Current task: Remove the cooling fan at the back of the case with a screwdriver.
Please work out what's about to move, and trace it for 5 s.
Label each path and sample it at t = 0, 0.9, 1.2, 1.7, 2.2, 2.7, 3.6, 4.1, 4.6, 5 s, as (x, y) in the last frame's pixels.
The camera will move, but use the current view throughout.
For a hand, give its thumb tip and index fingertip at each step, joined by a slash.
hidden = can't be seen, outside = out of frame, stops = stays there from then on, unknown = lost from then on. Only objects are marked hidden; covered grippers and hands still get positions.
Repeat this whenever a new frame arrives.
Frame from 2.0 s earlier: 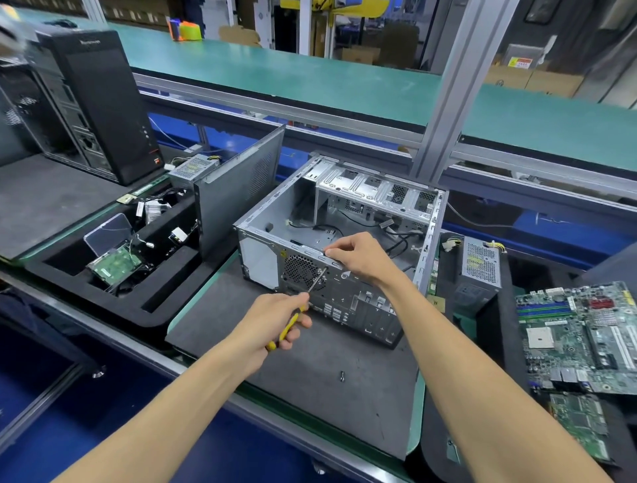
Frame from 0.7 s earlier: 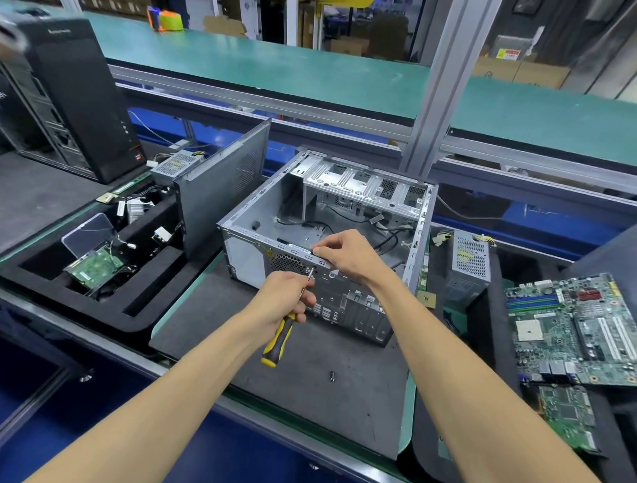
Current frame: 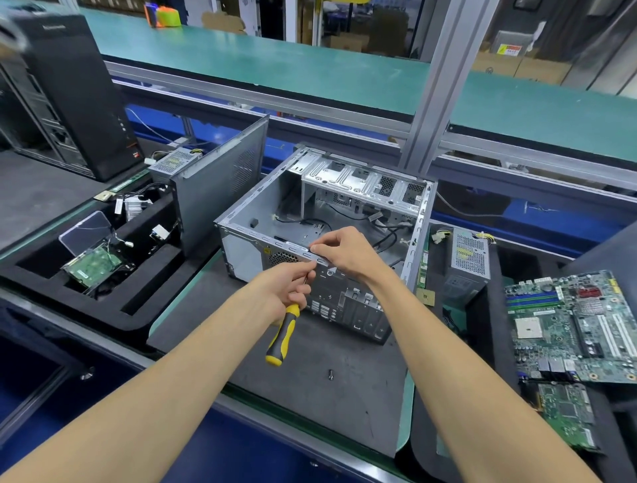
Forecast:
yellow and black screwdriver: (289, 319) (308, 323) (306, 325) (306, 326) hidden hidden (244, 315) (244, 315) (251, 319) (245, 316)
small black screw: hidden hidden hidden hidden (319, 342) (317, 362) stops
left hand: (319, 265)/(313, 273) (315, 266)/(315, 273) (316, 272)/(308, 277) (312, 265)/(311, 274) (317, 361)/(317, 361) (290, 293)/(302, 299) (246, 312)/(250, 319) (247, 310)/(249, 317) (265, 317)/(251, 317) (251, 303)/(262, 314)
right hand: (314, 246)/(311, 251) (314, 246)/(310, 251) (315, 247)/(310, 252) (314, 246)/(310, 252) (316, 247)/(312, 253) (315, 246)/(311, 252) (281, 264)/(293, 254) (282, 263)/(290, 256) (282, 264)/(294, 253) (283, 264)/(292, 265)

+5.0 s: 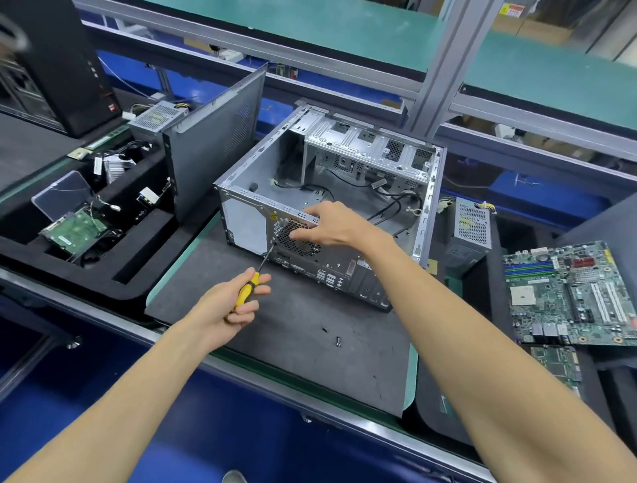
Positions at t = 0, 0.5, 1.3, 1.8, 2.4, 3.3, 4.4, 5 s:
left hand: (256, 272)/(268, 282) (253, 272)/(265, 287) (258, 274)/(243, 284) (258, 277)/(241, 284) (252, 272)/(263, 292) (248, 267)/(254, 287) (261, 271)/(268, 287) (268, 257)/(268, 261)

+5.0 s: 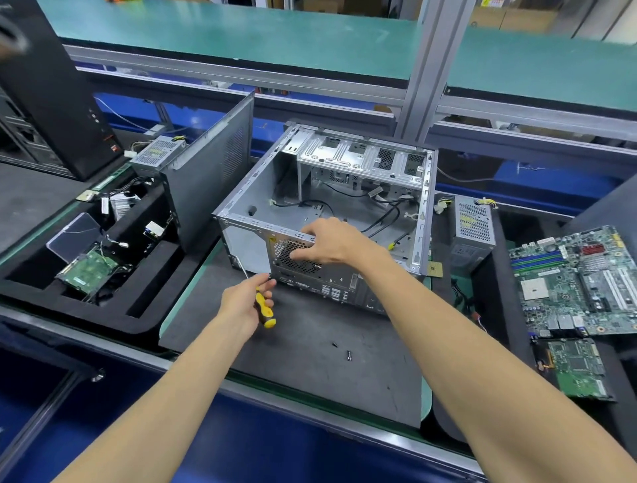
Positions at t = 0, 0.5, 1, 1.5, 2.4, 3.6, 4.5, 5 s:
yellow and black screwdriver: (258, 299) (269, 287) (266, 285) (267, 289) (267, 287) (274, 330) (305, 320) (296, 316)
black cooling fan: hidden hidden hidden hidden hidden (301, 252) (321, 244) (332, 240)
left hand: (272, 278)/(272, 282) (280, 268)/(280, 274) (282, 268)/(280, 275) (281, 264)/(282, 272) (280, 266)/(278, 271) (299, 310)/(293, 314) (308, 324)/(312, 325) (307, 316)/(306, 309)
right hand: (290, 252)/(308, 251) (291, 249)/(297, 238) (290, 251)/(301, 234) (289, 252)/(305, 241) (289, 251)/(303, 243) (288, 233)/(316, 247) (339, 244)/(345, 262) (351, 245)/(349, 247)

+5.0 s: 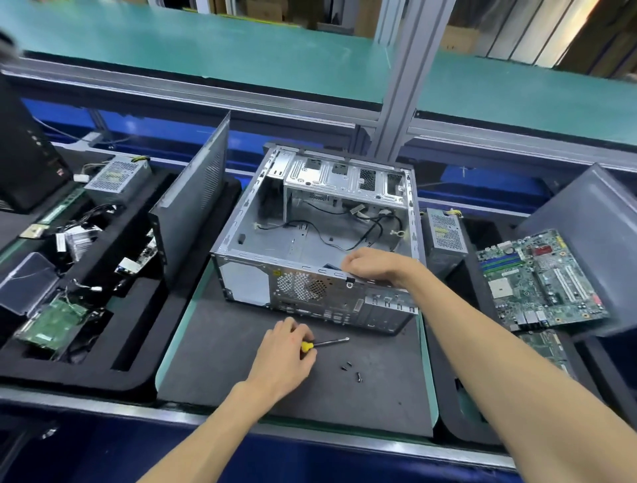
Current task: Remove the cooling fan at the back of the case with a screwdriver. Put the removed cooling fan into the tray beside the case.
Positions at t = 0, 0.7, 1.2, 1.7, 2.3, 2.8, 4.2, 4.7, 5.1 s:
black cooling fan: (335, 268) (355, 240) (385, 209) (378, 197) (439, 261) (556, 333) (575, 382) (553, 397) (549, 399)
left hand: (315, 344)/(313, 337) (323, 234)/(316, 228) (334, 230)/(340, 236) (344, 189)/(357, 210) (416, 257)/(428, 262) (494, 302)/(505, 310) (526, 363)/(538, 360) (542, 370)/(540, 371) (527, 318)/(551, 331)
right hand: (354, 271)/(354, 274) (364, 250)/(364, 244) (402, 218)/(404, 218) (392, 220)/(396, 216) (460, 257)/(451, 250) (580, 329)/(570, 322) (577, 387)/(577, 375) (547, 406)/(549, 395) (546, 310)/(539, 310)

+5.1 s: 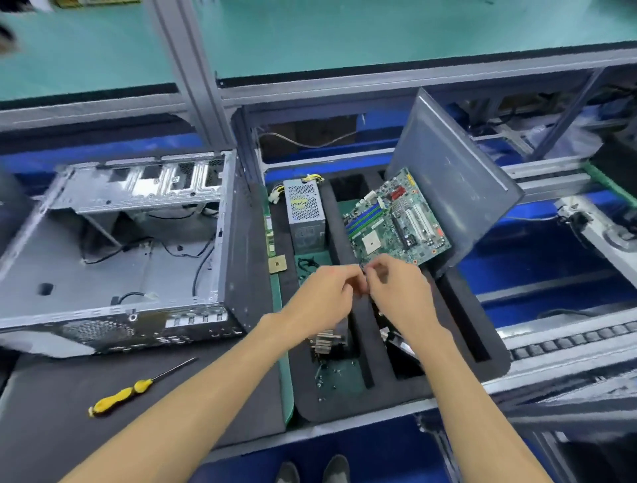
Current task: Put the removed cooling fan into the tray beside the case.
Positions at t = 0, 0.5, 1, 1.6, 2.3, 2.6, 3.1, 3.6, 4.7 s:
open computer case: (124, 254) (124, 254) (124, 254) (124, 254) (124, 254) (124, 254) (124, 254) (156, 250) (160, 249)
left hand: (339, 288)/(362, 295) (105, 251)/(126, 250) (113, 282)/(125, 269) (130, 285)/(131, 299) (123, 287)/(152, 291) (148, 297)/(159, 299) (122, 252)/(131, 245) (33, 267)/(27, 267) (26, 279)/(34, 282)
right hand: (369, 269)/(365, 271) (153, 240)/(149, 243) (125, 278)/(139, 292) (147, 276)/(161, 286) (172, 272)/(166, 277) (152, 266)/(153, 273) (174, 233)/(169, 229) (224, 237)/(235, 212) (238, 236)/(238, 237)

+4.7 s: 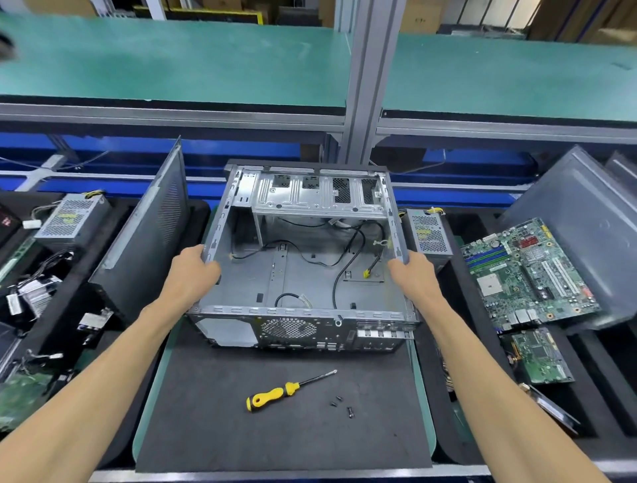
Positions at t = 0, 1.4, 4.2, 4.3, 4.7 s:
open computer case: (305, 257) (322, 175) hidden (303, 199) (281, 194)
left hand: (207, 267)/(210, 271) (203, 145)/(240, 93) (196, 284)/(202, 280) (245, 288)/(253, 290) (306, 256)/(311, 252)
right hand: (396, 260)/(394, 261) (316, 285)/(326, 287) unknown

